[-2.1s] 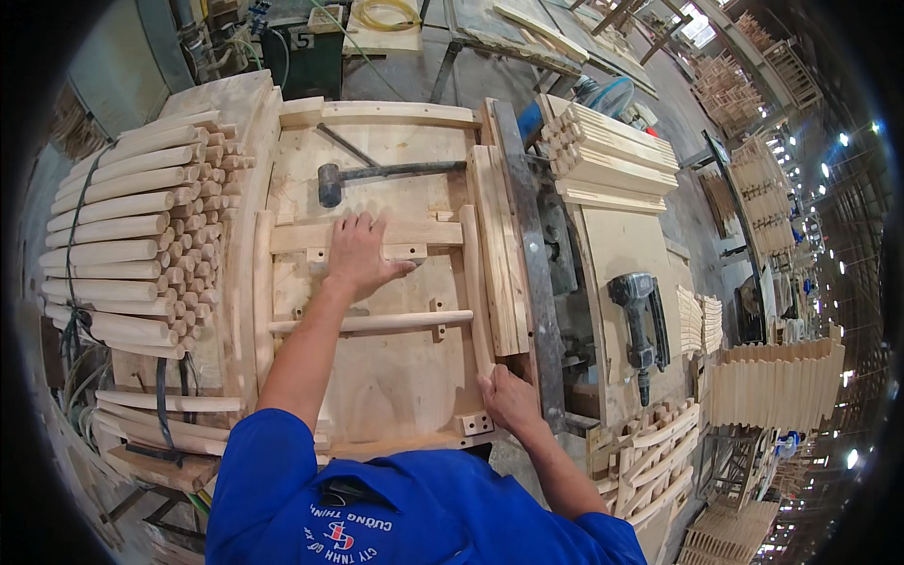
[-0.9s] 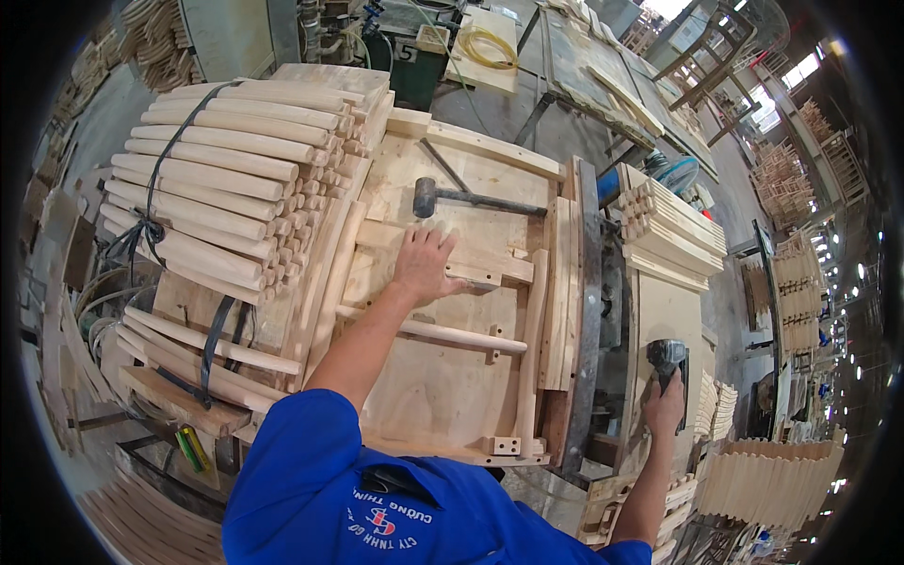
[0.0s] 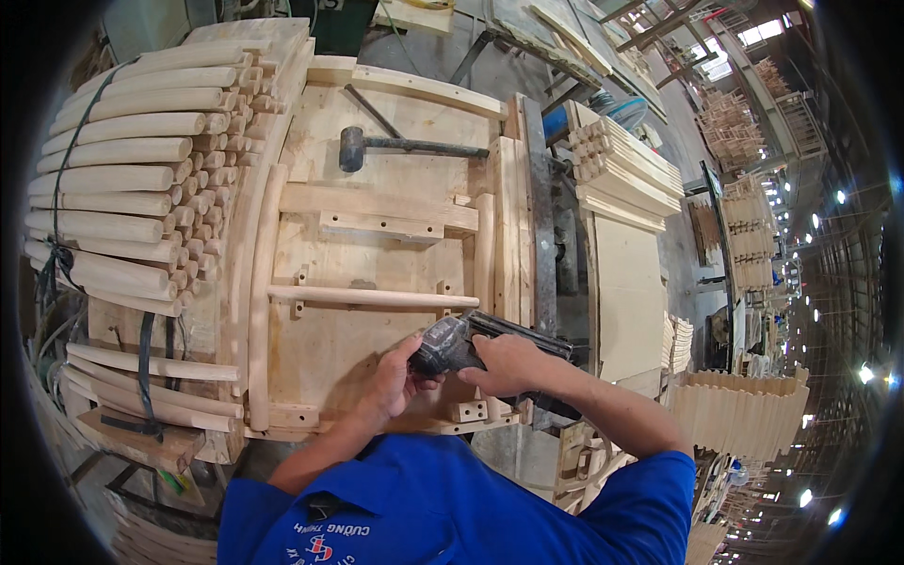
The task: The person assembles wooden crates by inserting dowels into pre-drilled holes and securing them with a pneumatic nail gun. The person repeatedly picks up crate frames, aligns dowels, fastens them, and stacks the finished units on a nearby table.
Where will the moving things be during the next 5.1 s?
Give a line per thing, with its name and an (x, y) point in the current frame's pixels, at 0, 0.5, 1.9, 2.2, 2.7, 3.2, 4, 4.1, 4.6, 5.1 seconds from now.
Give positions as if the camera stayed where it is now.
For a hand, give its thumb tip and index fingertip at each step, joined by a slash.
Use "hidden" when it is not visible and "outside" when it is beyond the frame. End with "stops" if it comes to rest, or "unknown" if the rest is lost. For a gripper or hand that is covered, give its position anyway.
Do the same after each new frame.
wooden frame with dowel crossbar: (374, 261) (374, 261) (374, 261) (374, 261) (374, 261) (370, 261) (494, 252) (517, 266) (427, 281) hidden
pneumatic nail gun: (487, 347) (481, 350) (329, 297) (446, 321) (640, 318) (638, 329) stops
left hand: (416, 335)/(437, 341) (412, 332)/(437, 339) (289, 332)/(313, 324) (318, 353)/(298, 339) (310, 361)/(289, 335) (300, 359)/(281, 330) (344, 364)/(303, 315) (359, 376)/(333, 333) outside unknown
right hand: (462, 375)/(488, 358) (455, 371)/(483, 354) (339, 360)/(328, 318) (442, 368)/(452, 332) (631, 318)/(646, 319) (489, 366)/(507, 352) (589, 393)/(602, 378) (604, 403)/(617, 388) (614, 363)/(606, 329) unknown

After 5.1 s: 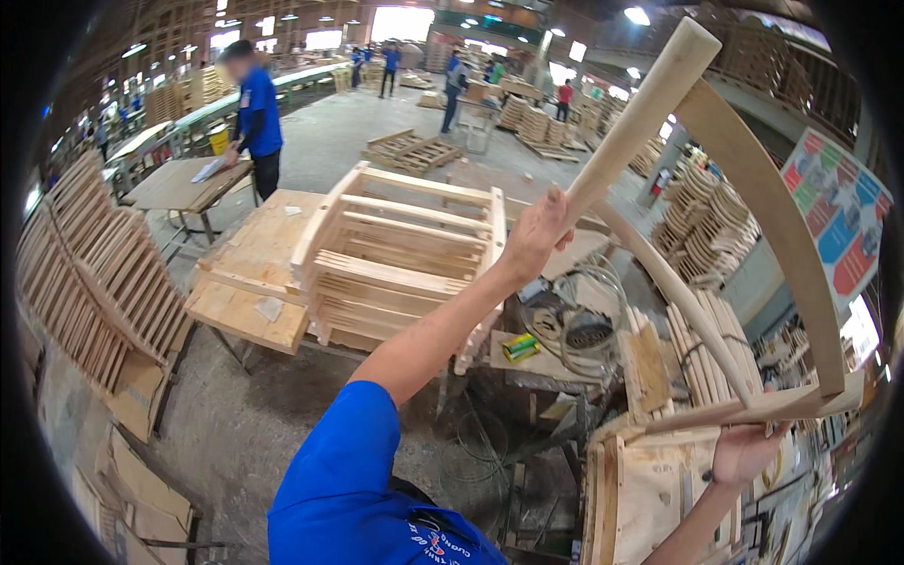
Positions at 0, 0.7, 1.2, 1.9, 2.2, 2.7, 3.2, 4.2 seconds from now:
wooden frame with dowel crossbar: (713, 282) (434, 226) (426, 230) (410, 221) (405, 227) (432, 233) (442, 218) (442, 218)
left hand: (563, 197)/(580, 207) (364, 149)/(373, 152) (353, 221)/(356, 199) (338, 207)/(334, 182) (337, 208)/(333, 186) (332, 202)/(338, 182) (375, 209)/(378, 201) (630, 475)/(637, 468)
right hand: (788, 412)/(769, 386) (567, 208)/(556, 194) (550, 219)/(540, 212) (511, 217)/(520, 205) (508, 230)/(514, 212) (514, 234)/(525, 232) (580, 489)/(578, 485) (690, 465)/(689, 465)

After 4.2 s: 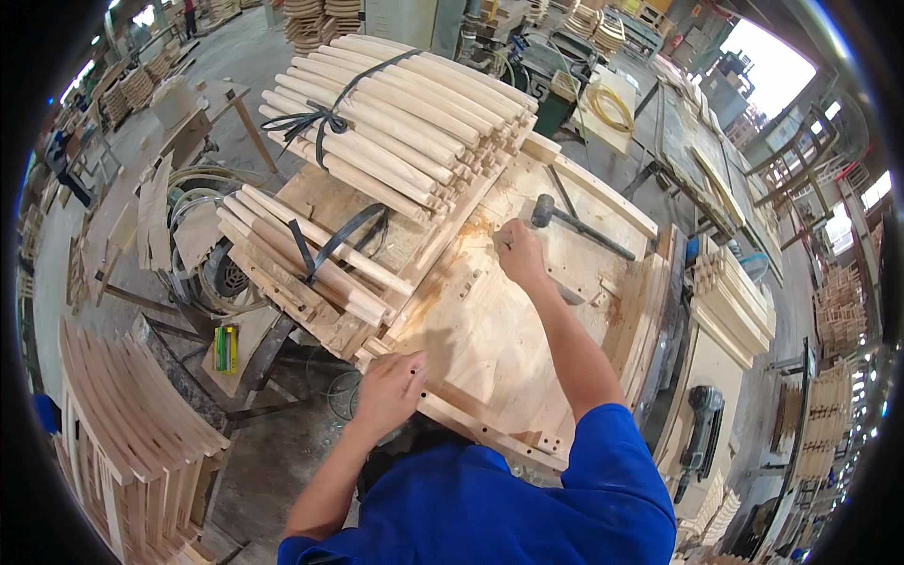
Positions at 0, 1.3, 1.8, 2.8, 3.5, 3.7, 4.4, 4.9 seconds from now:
small pale wood piece: hidden (474, 221) (544, 253) (621, 308) (610, 316) (620, 303) (255, 381) (207, 296)
left hand: (424, 372)/(423, 354) (436, 355)/(435, 344) (435, 352)/(436, 343) (425, 352)/(427, 344) (429, 351)/(430, 343) (434, 350)/(437, 340) (313, 485)/(311, 481) (318, 551)/(323, 552)
right hand: (503, 238)/(502, 239) (487, 226)/(477, 224) (549, 251)/(548, 242) (626, 308)/(622, 303) (617, 320)/(614, 313) (623, 304)/(623, 300) (260, 386)/(262, 383) (207, 295)/(206, 290)

